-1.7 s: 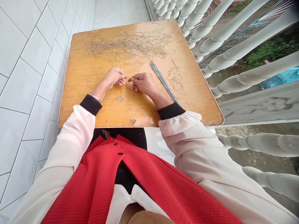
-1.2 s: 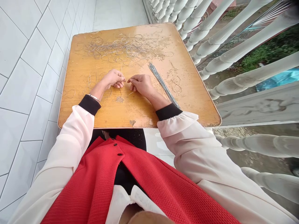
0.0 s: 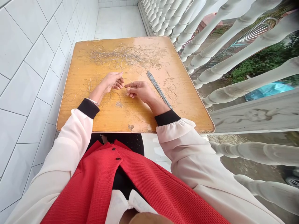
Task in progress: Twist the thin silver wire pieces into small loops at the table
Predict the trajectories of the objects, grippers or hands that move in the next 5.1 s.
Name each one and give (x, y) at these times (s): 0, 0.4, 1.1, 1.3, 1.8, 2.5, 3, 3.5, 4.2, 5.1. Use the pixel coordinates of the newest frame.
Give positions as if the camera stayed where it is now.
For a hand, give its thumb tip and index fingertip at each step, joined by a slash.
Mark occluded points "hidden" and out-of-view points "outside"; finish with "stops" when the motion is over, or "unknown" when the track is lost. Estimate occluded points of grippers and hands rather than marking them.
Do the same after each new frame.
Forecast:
short thin silver wire: (123, 85) (123, 85) (128, 83) (133, 86) (134, 88) (134, 89) (133, 89) (134, 89) (136, 89) (130, 83)
left hand: (125, 70)/(123, 82) (123, 73)/(122, 82) (131, 75)/(127, 86) (137, 87)/(130, 92) (131, 93)/(133, 93) (129, 93)/(133, 93) (127, 93)/(133, 94) (132, 93)/(133, 96) (130, 95)/(130, 101) (124, 94)/(126, 92)
right hand: (123, 90)/(125, 88) (122, 87)/(125, 88) (127, 79)/(129, 84) (130, 78)/(130, 82) (133, 77)/(130, 80) (132, 78)/(131, 82) (130, 82)/(129, 83) (134, 81)/(132, 83) (134, 80)/(132, 83) (133, 83)/(132, 85)

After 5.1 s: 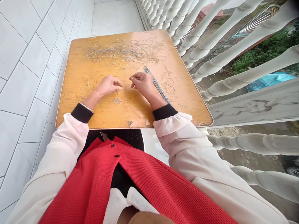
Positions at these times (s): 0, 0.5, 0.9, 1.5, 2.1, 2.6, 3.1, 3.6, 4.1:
short thin silver wire: (127, 80) (120, 82) (115, 80) stops
left hand: (122, 92)/(123, 89) (115, 103)/(118, 100) (108, 101)/(111, 98) (120, 112)/(125, 106) (125, 122)/(129, 111) (99, 73)/(102, 72) (96, 70)/(100, 73) (101, 79)/(105, 77) (117, 100)/(122, 92)
right hand: (130, 80)/(129, 82) (128, 87)/(125, 89) (124, 87)/(122, 89) (117, 88)/(112, 83) (120, 81)/(116, 80) (127, 78)/(125, 79) (125, 80)/(123, 80) stops

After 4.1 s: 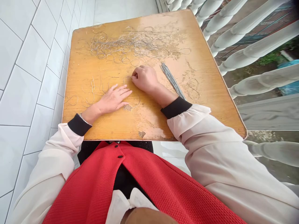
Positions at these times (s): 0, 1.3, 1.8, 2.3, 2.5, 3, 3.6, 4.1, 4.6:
thin curved silver wire: hidden hidden (137, 69) (135, 69) (132, 68) (125, 35) (122, 39) (84, 55) (87, 69)
left hand: (126, 102)/(131, 93) (122, 100)/(126, 94) (119, 96)/(124, 91) (124, 63)/(122, 64) (127, 68)/(129, 65) (116, 34)/(119, 37) (115, 31)/(118, 36) (79, 52)/(80, 55) (83, 65)/(83, 68)
right hand: (134, 76)/(131, 78) (139, 65)/(135, 68) (142, 67)/(140, 67) (141, 71)/(136, 74) (141, 72)/(135, 74) (141, 47)/(137, 42) (127, 32)/(128, 46) (109, 69)/(107, 71) (109, 74)/(107, 72)

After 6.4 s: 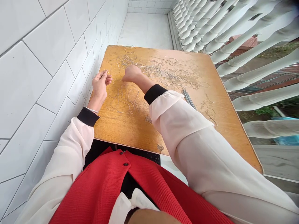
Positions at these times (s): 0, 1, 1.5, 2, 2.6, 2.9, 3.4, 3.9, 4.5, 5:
thin curved silver wire: (110, 72) (113, 75) (109, 73) (108, 74) (148, 91) (150, 92) (151, 92) (156, 95) (160, 104) (155, 93)
left hand: (108, 70)/(109, 73) (109, 71)/(109, 75) (106, 72)/(107, 74) (104, 72)/(106, 74) (140, 89)/(142, 91) (140, 92)/(140, 93) (142, 91)/(142, 93) (143, 99)/(143, 100) (141, 116)/(145, 116) (136, 95)/(139, 96)
right hand: (125, 80)/(124, 77) (143, 36)/(141, 37) (121, 56)/(125, 59) (130, 58)/(129, 62) (153, 94)/(154, 101) (157, 92)/(156, 99) (165, 89)/(158, 96) (167, 91)/(168, 96) (169, 97)/(172, 99) (166, 96)/(171, 101)

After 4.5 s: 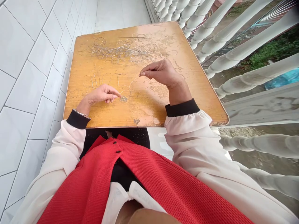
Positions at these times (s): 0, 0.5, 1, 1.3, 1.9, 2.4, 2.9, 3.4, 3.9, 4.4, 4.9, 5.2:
thin curved silver wire: (131, 84) (124, 74) (123, 76) (123, 71) (123, 69) (122, 76) (119, 75) (119, 76) (129, 81) (130, 65) (132, 75) (131, 73)
left hand: (117, 99)/(120, 98) (109, 81)/(111, 81) (119, 73)/(120, 75) (116, 69)/(118, 68) (118, 65)/(116, 69) (123, 62)/(119, 74) (115, 65)/(112, 76) (113, 65)/(112, 68) (124, 85)/(128, 86) (122, 84)/(125, 86) (127, 86)/(128, 88) (128, 84)/(128, 84)
right hand: (139, 76)/(141, 76) (136, 75)/(140, 78) (121, 83)/(126, 86) (122, 79)/(126, 84) (124, 80)/(126, 83) (122, 86)/(122, 90) (119, 81)/(119, 89) (125, 85)/(124, 85) (125, 82)/(127, 85) (142, 59)/(139, 59) (135, 67)/(135, 68) (133, 67)/(132, 66)

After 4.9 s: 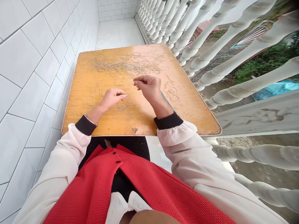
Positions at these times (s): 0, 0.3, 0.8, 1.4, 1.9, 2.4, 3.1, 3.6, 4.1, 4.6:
thin curved silver wire: (129, 86) (129, 85) (128, 86) (128, 82) (128, 80) (125, 85) (128, 83) (129, 82) (115, 86) (114, 94)
left hand: (125, 96)/(126, 98) (126, 95)/(126, 94) (125, 97)/(125, 97) (126, 95)/(123, 96) (120, 95)/(122, 93) (113, 91)/(115, 86) (128, 94)/(124, 97) (123, 97)/(123, 96) (110, 77)/(113, 78) (112, 79)/(105, 74)
right hand: (132, 79)/(132, 81) (131, 80)/(130, 79) (130, 74)/(131, 83) (135, 76)/(136, 82) (136, 80)/(136, 84) (132, 85)/(135, 87) (133, 79)/(136, 85) (139, 74)/(138, 80) (123, 100)/(121, 103) (121, 102)/(122, 106)

